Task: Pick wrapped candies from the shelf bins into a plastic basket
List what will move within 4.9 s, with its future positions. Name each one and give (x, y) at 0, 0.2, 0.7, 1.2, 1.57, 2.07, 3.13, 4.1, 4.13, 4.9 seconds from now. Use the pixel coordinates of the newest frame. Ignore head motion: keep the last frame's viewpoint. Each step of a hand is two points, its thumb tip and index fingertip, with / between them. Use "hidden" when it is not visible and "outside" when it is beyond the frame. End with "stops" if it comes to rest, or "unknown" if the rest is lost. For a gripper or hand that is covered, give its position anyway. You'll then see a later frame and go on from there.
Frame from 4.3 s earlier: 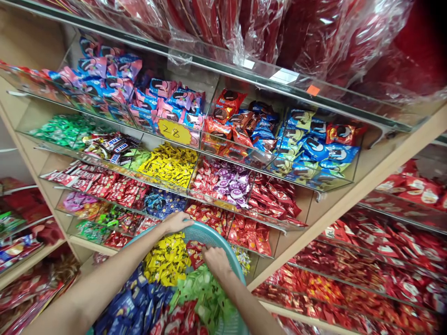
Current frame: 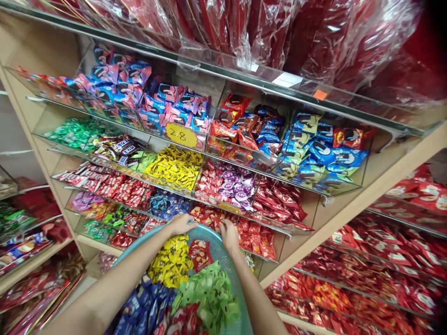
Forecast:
red wrapped candy: (220, 226) (223, 226) (208, 243) (194, 255) (193, 252) hidden hidden hidden hidden hidden
right hand: (222, 223)/(219, 224) (226, 222)/(223, 224) (211, 236)/(211, 241) (193, 259)/(193, 263) (194, 265)/(195, 266) (212, 219)/(213, 223) unknown

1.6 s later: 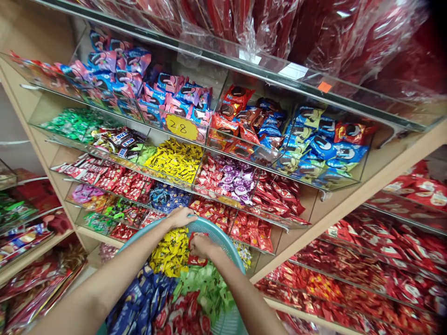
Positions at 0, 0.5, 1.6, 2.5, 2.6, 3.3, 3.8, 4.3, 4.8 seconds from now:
red wrapped candy: hidden hidden hidden hidden hidden hidden (216, 212) (220, 213) (209, 238)
right hand: (193, 256)/(194, 256) (211, 212)/(212, 217) unknown

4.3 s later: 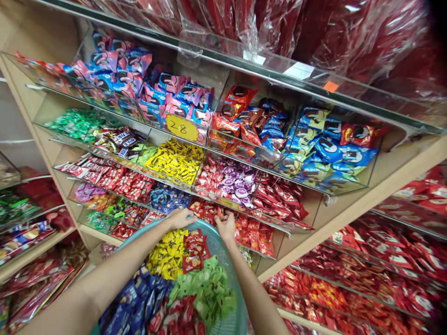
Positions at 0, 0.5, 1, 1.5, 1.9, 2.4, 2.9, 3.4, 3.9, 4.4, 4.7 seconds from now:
red wrapped candy: (220, 215) (209, 240) (205, 246) hidden hidden hidden hidden hidden hidden hidden hidden
red wrapped candy: hidden hidden hidden hidden hidden (207, 218) (205, 226) (203, 248) (193, 243) (192, 242) hidden
right hand: (217, 216)/(225, 212) (211, 248)/(214, 229) (204, 257)/(210, 236) (203, 246)/(213, 231) (198, 209)/(201, 217) (204, 209)/(207, 214) (211, 228)/(212, 230) (208, 248)/(207, 250) (196, 239)/(193, 245) (194, 240)/(193, 244) (204, 222)/(203, 224)

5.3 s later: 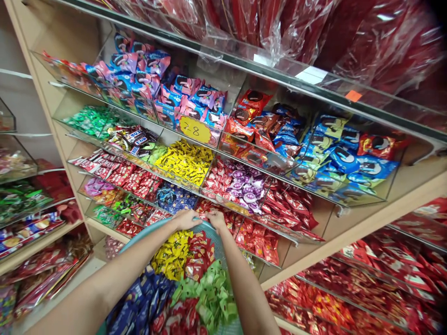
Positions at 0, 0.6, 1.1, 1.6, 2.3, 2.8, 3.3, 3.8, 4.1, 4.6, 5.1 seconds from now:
teal plastic basket: (180, 288) (176, 293) (176, 293) (179, 284) (179, 284) (179, 283) (178, 286) (178, 287) (180, 282) (177, 274) (178, 281)
red wrapped candy: (205, 218) (199, 256) (188, 278) hidden hidden hidden hidden hidden hidden hidden hidden
red wrapped candy: hidden hidden hidden hidden hidden (212, 219) (220, 219) (202, 244) hidden hidden hidden
right hand: (205, 212)/(207, 217) (202, 248)/(203, 250) (192, 260)/(194, 263) (214, 220)/(217, 225) (209, 218)/(209, 223) (210, 221)/(215, 221) (224, 216)/(225, 216) (206, 246)/(207, 242) (218, 215)/(219, 218) (221, 201)/(219, 203) (230, 208)/(228, 209)

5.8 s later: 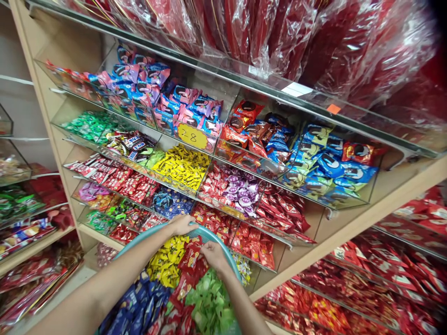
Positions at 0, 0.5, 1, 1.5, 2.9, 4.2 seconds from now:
red wrapped candy: hidden hidden (203, 219) (208, 234) hidden hidden
right hand: (201, 249)/(202, 253) (210, 224)/(210, 229) (204, 216)/(206, 220) (216, 234)/(216, 237) (218, 212)/(216, 216) (208, 254)/(208, 258)

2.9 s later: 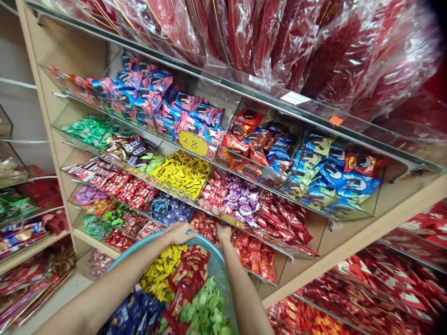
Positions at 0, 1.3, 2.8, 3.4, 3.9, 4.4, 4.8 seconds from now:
teal plastic basket: (169, 298) (167, 313) (171, 303) (168, 308) stops
red wrapped candy: hidden hidden hidden (222, 237) (207, 264) (199, 273) (199, 275)
right hand: (217, 220)/(216, 224) (207, 266)/(207, 269) (225, 233)/(220, 232) (225, 233)/(223, 234) (213, 255)/(212, 258) (206, 269)/(204, 267) (208, 272)/(206, 269)

